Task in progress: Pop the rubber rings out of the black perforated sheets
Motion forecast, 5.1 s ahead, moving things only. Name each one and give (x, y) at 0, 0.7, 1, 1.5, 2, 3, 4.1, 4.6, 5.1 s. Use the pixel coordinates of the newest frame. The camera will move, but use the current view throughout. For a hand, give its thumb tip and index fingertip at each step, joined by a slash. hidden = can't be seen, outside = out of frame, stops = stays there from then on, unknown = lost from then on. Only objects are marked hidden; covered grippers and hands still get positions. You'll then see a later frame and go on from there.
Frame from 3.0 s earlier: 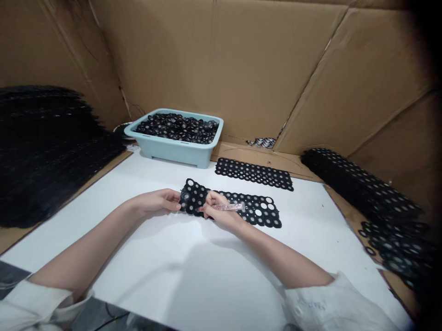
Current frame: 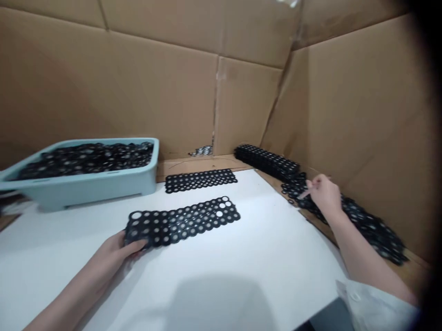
pink pen-shaped tool: (306, 192) (264, 190) (182, 223) (183, 235) (177, 240) (183, 233) (179, 238) (179, 239) (180, 233)
right hand: (307, 183)/(313, 186) (236, 176)/(226, 176) (157, 228)/(152, 227) (161, 244)/(162, 243) (158, 248)/(159, 244) (158, 240)/(164, 236) (157, 246)/(159, 243) (157, 247)/(159, 244) (153, 242)/(160, 237)

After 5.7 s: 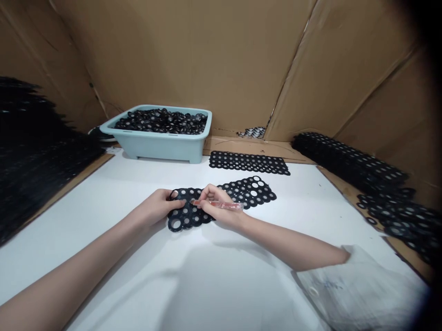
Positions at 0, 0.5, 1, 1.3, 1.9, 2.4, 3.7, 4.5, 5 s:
pink pen-shaped tool: (219, 204) (213, 203) (215, 199) (213, 199) (209, 203) (216, 198) (216, 197) (218, 200) (218, 201)
left hand: (189, 202)/(181, 205) (190, 201)/(186, 207) (185, 195)/(181, 197) (183, 194)/(181, 197) (185, 194)/(184, 199) (189, 203)/(186, 193) (183, 196)/(182, 193) (182, 197)/(187, 201) (188, 195)/(186, 199)
right hand: (201, 202)/(203, 202) (200, 203)/(201, 200) (200, 194)/(204, 195) (200, 197)/(199, 199) (201, 200)/(196, 200) (202, 194)/(201, 194) (206, 194)/(208, 197) (207, 199)/(210, 205) (206, 200)/(209, 209)

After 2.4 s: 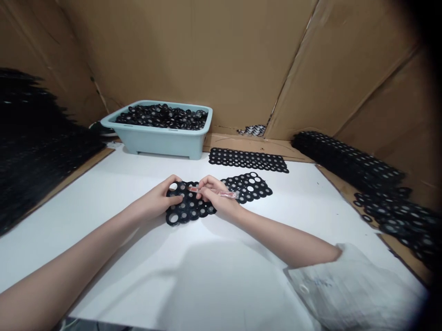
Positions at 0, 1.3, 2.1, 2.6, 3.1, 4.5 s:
pink pen-shaped tool: (215, 192) (215, 192) (217, 195) (217, 195) (212, 203) (216, 199)
left hand: (188, 197)/(185, 188) (182, 191)/(181, 187) (182, 191)/(186, 196) (187, 189)/(186, 194) (192, 192)/(191, 197) (190, 199)/(183, 189)
right hand: (201, 188)/(201, 189) (205, 189)/(207, 192) (206, 194)/(208, 200) (205, 195)/(208, 203) (200, 197)/(204, 202) (205, 199)/(211, 205)

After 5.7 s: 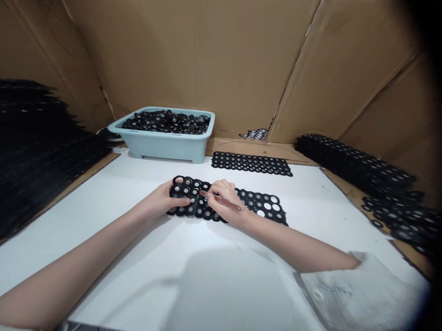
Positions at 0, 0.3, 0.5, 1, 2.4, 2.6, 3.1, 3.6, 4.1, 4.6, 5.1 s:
black perforated rubber sheet: (227, 202) (226, 203) (227, 203) (227, 206) (226, 206) (227, 206) (228, 205) (227, 208) (223, 208) (217, 211) (219, 213)
pink pen-shaped tool: (223, 200) (222, 200) (223, 197) (225, 192) (218, 207) (218, 210) (214, 215) (220, 202) (231, 189) (222, 204) (217, 213)
left hand: (192, 199)/(191, 188) (192, 201)/(190, 188) (193, 199)/(191, 187) (190, 202)/(189, 187) (184, 203)/(188, 190) (185, 212)/(190, 193) (189, 211)/(189, 198) (191, 205)/(187, 190) (185, 202)/(185, 173) (193, 195)/(194, 192) (193, 197)/(193, 199)
right hand: (209, 194)/(214, 203) (209, 193)/(213, 203) (210, 192)/(213, 202) (214, 194)/(216, 204) (204, 206)/(210, 214) (202, 209)/(207, 215) (201, 212)/(204, 218) (206, 201)/(208, 210) (218, 185)/(211, 189) (209, 197)/(210, 206) (204, 202)/(205, 207)

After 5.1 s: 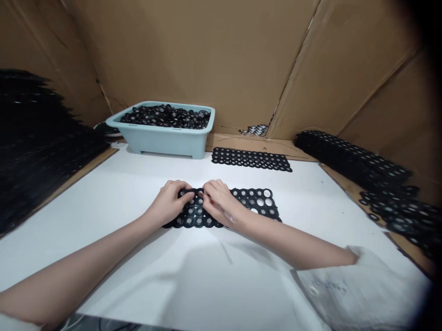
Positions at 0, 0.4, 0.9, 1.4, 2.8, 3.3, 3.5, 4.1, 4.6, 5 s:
black perforated rubber sheet: (220, 208) (220, 205) (218, 206) (221, 202) (219, 197) (215, 200) (213, 202) (210, 202) (211, 197) (208, 200)
pink pen-shaped tool: (219, 208) (226, 194) (223, 202) (219, 212) (218, 210) (227, 200) (227, 202) (227, 203) (217, 211) (228, 197)
left hand: (194, 192)/(194, 194) (192, 199)/(193, 193) (194, 200)/(188, 201) (197, 204)/(192, 201) (194, 201)/(190, 190) (197, 214)/(193, 201) (193, 217)/(189, 216) (187, 212)/(190, 211) (191, 205)/(189, 193) (184, 210)/(190, 198)
right hand: (206, 197)/(206, 201) (210, 191)/(212, 200) (208, 199)/(215, 206) (206, 199)/(207, 201) (205, 200)/(208, 203) (210, 199)/(212, 210) (212, 203)/(213, 217) (211, 205)/(211, 219) (202, 207)/(207, 214) (209, 198)/(208, 210)

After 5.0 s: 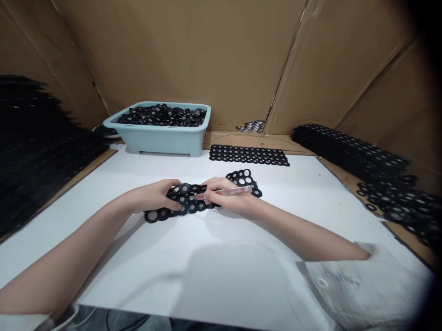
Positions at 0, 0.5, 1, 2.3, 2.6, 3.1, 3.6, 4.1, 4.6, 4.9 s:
pink pen-shaped tool: (223, 192) (222, 187) (223, 184) (224, 193) (221, 199) (219, 201) (221, 200) (219, 195) stops
left hand: (181, 206)/(187, 194) (186, 186)/(185, 176) (192, 183)/(192, 187) (195, 193)/(189, 197) (192, 193)/(186, 199) (193, 193)/(186, 198) (192, 194)/(183, 200) (193, 199)/(192, 200) (191, 190)/(192, 191) (191, 189)/(192, 190)
right hand: (205, 194)/(205, 205) (208, 184)/(207, 197) (209, 180)/(208, 192) (208, 191)/(215, 199) (206, 193)/(210, 199) (203, 195)/(211, 205) (203, 193)/(210, 203) (203, 190)/(210, 200) (207, 191)/(212, 204) (206, 192)/(211, 205)

